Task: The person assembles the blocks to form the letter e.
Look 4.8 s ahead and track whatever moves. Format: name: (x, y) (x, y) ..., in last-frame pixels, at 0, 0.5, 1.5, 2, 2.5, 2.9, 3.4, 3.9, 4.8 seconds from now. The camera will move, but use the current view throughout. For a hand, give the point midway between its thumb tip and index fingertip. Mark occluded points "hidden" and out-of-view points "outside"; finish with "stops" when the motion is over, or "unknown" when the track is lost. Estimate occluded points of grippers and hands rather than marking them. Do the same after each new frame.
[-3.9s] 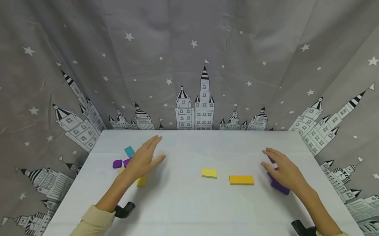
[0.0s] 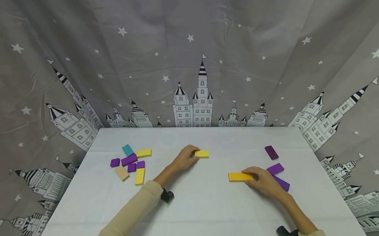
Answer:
long orange block: (241, 177) (238, 173) (224, 156) (219, 154) stops
left hand: (192, 153) (192, 153) (192, 154) (192, 154) (192, 153) (192, 153) (195, 156) (196, 160) (196, 161)
right hand: (236, 176) (233, 172) (219, 155) (214, 154) (214, 154) (214, 153) (215, 153) (215, 154) (232, 157)

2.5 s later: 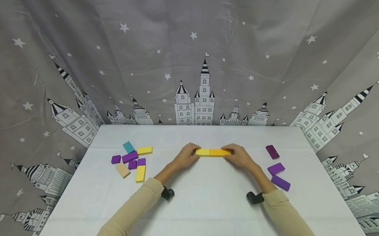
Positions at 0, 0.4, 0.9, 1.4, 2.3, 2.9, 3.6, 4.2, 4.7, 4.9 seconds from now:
deep violet rectangular block: (281, 183) (281, 183) (281, 183) (281, 183) (281, 183) (281, 183) (281, 183) (275, 178) (257, 165) (251, 159)
left hand: (193, 152) (193, 151) (196, 154) (197, 159) (197, 159) unknown
right hand: (215, 152) (216, 152) (216, 152) (216, 152) (233, 156) (268, 176) (277, 185) (271, 181) (253, 167) (247, 162)

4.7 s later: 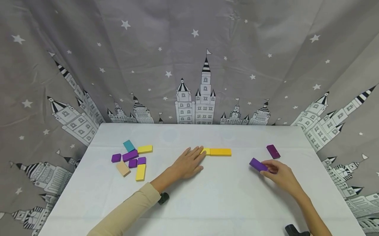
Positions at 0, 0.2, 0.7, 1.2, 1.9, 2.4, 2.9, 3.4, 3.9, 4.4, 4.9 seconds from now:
deep violet rectangular block: (258, 165) (252, 159) (241, 150) (234, 144) (229, 142) stops
right hand: (254, 167) (248, 161) (236, 152) (230, 145) (224, 144) (224, 144) (225, 143) (225, 143) (224, 144) (225, 143) (240, 147)

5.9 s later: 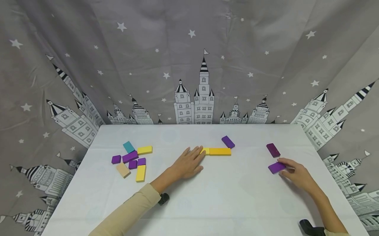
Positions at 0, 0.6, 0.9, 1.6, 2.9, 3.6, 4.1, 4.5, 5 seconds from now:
bright purple rectangular block: (277, 167) (271, 167) (263, 162) (236, 140) (218, 131) (217, 133) stops
right hand: (271, 165) (266, 168) (258, 162) (232, 141) (213, 132) (212, 133) stops

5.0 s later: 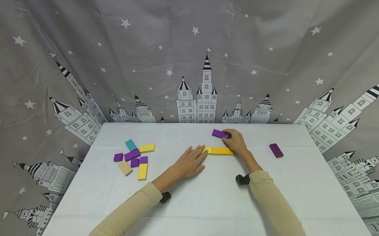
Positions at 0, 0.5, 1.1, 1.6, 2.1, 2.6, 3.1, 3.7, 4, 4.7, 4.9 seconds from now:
dark plum rectangular block: (276, 150) (276, 150) (276, 150) (277, 150) (277, 150) (273, 149) (257, 139) (234, 129) (223, 126) (209, 125) (207, 127)
right hand: (215, 134) (219, 134) (255, 139) (271, 150) (272, 152) (269, 151) (254, 141) (231, 130) (219, 127) (205, 126) (203, 127)

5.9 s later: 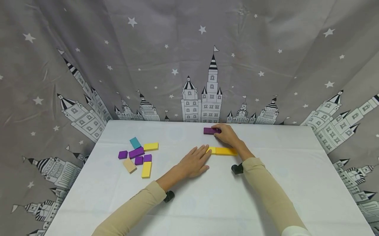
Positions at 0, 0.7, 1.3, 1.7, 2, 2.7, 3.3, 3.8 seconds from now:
right hand: (206, 131) (206, 131) (210, 129) (220, 133) (225, 139) unknown

